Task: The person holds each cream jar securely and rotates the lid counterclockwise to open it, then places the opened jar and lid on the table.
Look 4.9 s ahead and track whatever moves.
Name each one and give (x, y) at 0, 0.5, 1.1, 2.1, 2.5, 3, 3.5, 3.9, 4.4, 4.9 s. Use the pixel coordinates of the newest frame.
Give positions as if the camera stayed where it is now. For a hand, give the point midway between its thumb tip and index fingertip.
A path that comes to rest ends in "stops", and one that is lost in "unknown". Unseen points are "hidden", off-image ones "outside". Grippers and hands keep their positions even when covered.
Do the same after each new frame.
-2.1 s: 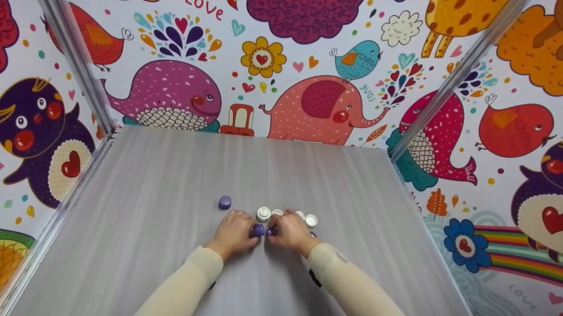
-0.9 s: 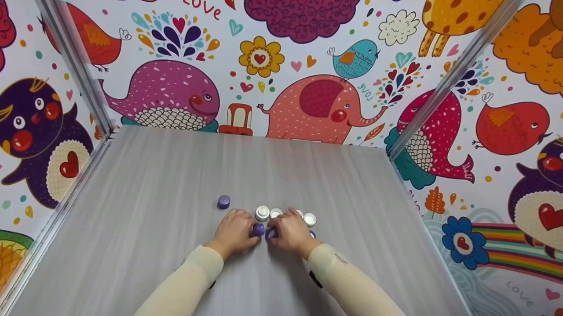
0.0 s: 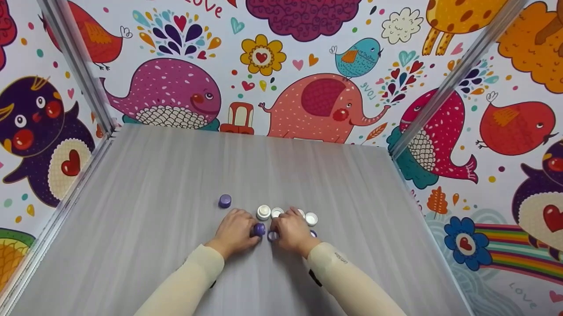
left hand: (257, 236) (259, 238) (260, 239) (259, 235) (259, 235) (259, 235) (257, 236) (253, 234) (244, 231) (234, 235)

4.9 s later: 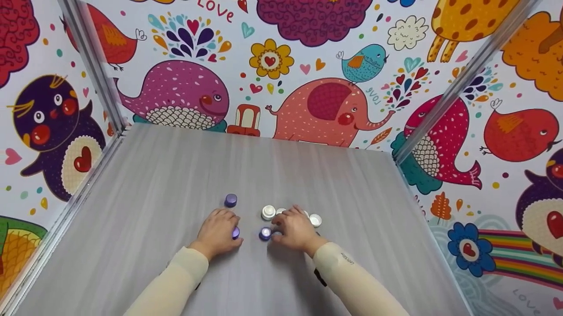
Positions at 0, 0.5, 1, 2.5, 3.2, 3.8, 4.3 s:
right hand: (274, 233) (260, 234) (254, 235) (246, 233) stops

